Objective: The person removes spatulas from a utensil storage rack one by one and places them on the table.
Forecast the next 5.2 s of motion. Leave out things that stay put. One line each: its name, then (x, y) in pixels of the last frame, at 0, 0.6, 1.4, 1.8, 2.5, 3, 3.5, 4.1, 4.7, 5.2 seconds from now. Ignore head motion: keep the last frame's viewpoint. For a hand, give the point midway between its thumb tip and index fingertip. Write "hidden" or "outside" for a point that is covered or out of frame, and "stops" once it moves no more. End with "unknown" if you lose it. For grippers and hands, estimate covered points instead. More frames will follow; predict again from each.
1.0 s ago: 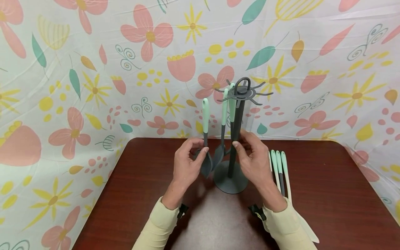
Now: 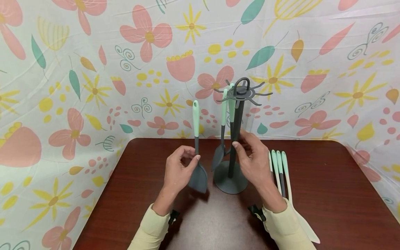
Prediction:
gray spatula with mint handle: (197, 147) (196, 149) (194, 163) (194, 169) (194, 176) (194, 177) (194, 177) (193, 176) (197, 186) (197, 186)
left hand: (205, 154) (202, 157) (200, 169) (200, 175) (200, 181) (200, 182) (199, 182) (198, 182) (200, 174) (205, 173)

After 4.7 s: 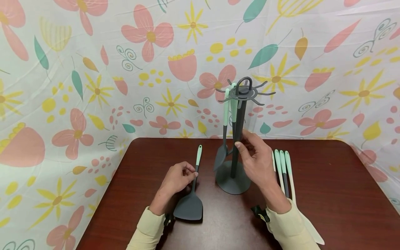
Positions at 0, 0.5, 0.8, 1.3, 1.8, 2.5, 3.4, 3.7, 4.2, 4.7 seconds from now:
left hand: (202, 173) (208, 173) (210, 172) (215, 170) (218, 168) (221, 163) (226, 151) (228, 148) (230, 141) (234, 142)

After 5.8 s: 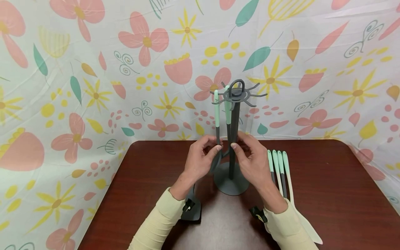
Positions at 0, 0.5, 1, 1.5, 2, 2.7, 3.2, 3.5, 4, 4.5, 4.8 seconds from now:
gray spatula with mint handle: (217, 134) (214, 133) (211, 132) (207, 133) (201, 136) (194, 140) (191, 149) (191, 153) (191, 161) (189, 166) (188, 169)
left hand: (228, 144) (224, 142) (222, 142) (219, 145) (211, 148) (202, 151) (198, 159) (198, 163) (197, 170) (195, 173) (195, 174)

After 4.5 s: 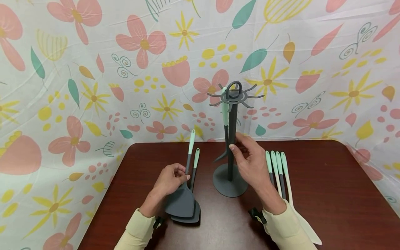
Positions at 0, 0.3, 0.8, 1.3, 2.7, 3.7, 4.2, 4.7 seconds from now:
gray spatula with mint handle: (188, 168) (187, 170) (188, 174) (189, 175) (192, 178) (192, 179) (191, 184) (191, 184)
left hand: (194, 174) (193, 176) (192, 179) (192, 181) (193, 184) (193, 185) (192, 183) (194, 173)

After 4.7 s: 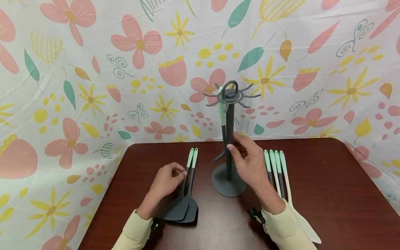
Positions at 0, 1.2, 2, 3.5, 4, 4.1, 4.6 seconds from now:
left hand: (192, 174) (215, 157) (227, 148) (232, 146) stops

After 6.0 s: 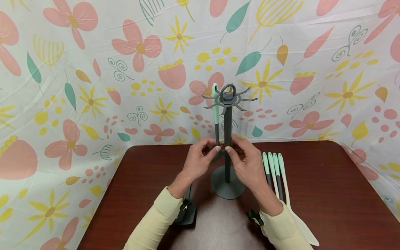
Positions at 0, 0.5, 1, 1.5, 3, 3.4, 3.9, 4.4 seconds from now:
gray spatula with mint handle: (217, 131) (216, 131) (212, 131) (205, 134) (189, 145) (187, 152) (184, 161) (182, 170)
left hand: (226, 147) (225, 147) (223, 146) (216, 148) (198, 159) (194, 165) (190, 173) (188, 180)

